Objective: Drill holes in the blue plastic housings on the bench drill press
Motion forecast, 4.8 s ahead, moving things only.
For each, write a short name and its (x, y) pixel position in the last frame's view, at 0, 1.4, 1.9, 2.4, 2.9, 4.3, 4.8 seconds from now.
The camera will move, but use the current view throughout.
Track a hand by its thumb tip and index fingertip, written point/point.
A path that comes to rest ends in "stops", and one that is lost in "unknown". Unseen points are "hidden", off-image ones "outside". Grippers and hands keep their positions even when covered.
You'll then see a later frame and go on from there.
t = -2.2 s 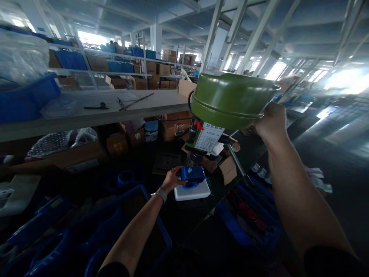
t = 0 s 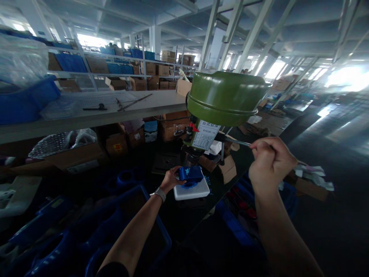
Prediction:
drill press feed handle: (234, 141) (232, 144) (231, 146) stops
right hand: (261, 145)/(249, 149) (255, 156)/(244, 159) (254, 158)/(244, 161) (252, 160)/(243, 162) (251, 161)/(242, 162) (248, 165)/(239, 166) (245, 170)/(237, 170)

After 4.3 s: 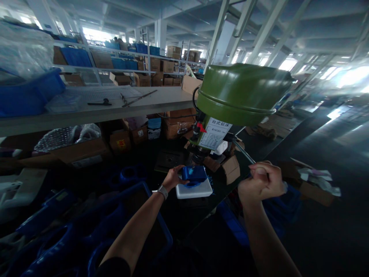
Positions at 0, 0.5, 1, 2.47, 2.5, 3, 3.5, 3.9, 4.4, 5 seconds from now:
blue plastic housing: (194, 175) (197, 177) (196, 178) (107, 171) (107, 170) (115, 159) stops
blue plastic housing: hidden hidden hidden hidden hidden (111, 223) (162, 214) (190, 198) (193, 185) (193, 179)
drill press feed handle: (240, 148) (240, 149) (236, 141) stops
left hand: (187, 182)/(186, 168) (189, 183)/(188, 171) (189, 184)/(187, 172) (98, 176)/(102, 179) (98, 176)/(102, 179) (116, 220)/(119, 211) (165, 250)/(183, 251) (185, 209)/(179, 185) (191, 193)/(183, 176) (191, 185)/(184, 171)
right hand: (258, 167)/(248, 168) (254, 173)/(246, 173) (264, 119)/(252, 125) (206, 206)/(198, 186) (206, 205)/(197, 185) (193, 199)/(189, 187) (171, 215)/(166, 209) (195, 208)/(197, 186) (200, 190)/(201, 177) (200, 183)/(201, 171)

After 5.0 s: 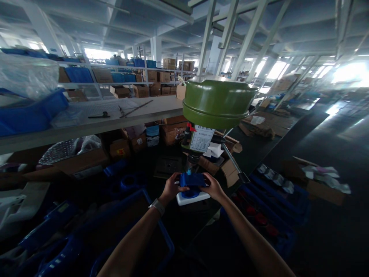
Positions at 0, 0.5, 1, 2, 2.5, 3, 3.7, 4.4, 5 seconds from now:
left hand: (190, 189)/(182, 176) (191, 192)/(183, 177) (189, 186)/(182, 173) (178, 175)/(183, 173) stops
right hand: (199, 186)/(199, 175) (200, 188)/(200, 176) (199, 184)/(199, 172) (198, 182)/(199, 170) (270, 136)/(257, 135) unknown

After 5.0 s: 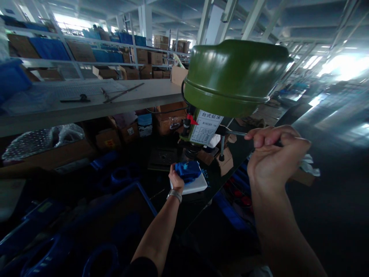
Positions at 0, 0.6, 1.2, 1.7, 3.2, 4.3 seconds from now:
right hand: (283, 134)/(271, 145) (278, 147)/(264, 158) (276, 156)/(259, 164) (274, 161)/(256, 167) (265, 170)/(250, 173) unknown

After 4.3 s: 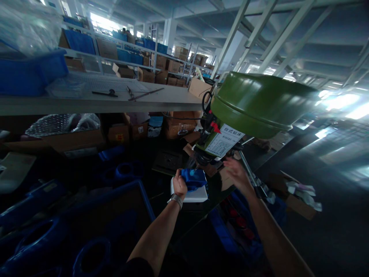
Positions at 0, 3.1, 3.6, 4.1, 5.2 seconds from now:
blue plastic housing: (193, 179) (102, 177) stops
blue plastic housing: hidden (180, 225) (196, 196) (193, 188) (194, 182)
left hand: (180, 175)/(185, 171) (166, 203)/(172, 201) (190, 208)/(186, 184) (189, 193)/(184, 177) (189, 188)/(184, 173)

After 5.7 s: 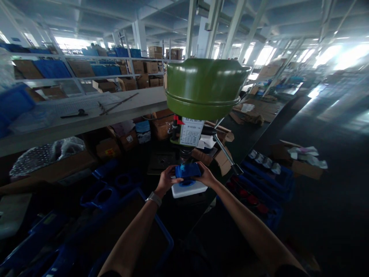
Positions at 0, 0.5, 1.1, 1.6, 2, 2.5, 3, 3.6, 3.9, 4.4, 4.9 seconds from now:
left hand: (184, 181)/(178, 168) (171, 167)/(178, 166) (174, 168)/(179, 167) (174, 169)/(178, 167) (174, 170)/(178, 167) stops
right hand: (191, 177)/(193, 167) (190, 175)/(192, 165) (206, 167)/(207, 156) (231, 85)/(234, 100) (237, 87)/(240, 98) (241, 86)/(241, 98) (253, 95)/(247, 109) (256, 122)/(247, 140) (251, 137)/(243, 155) (246, 153)/(239, 165) (242, 160)/(237, 169)

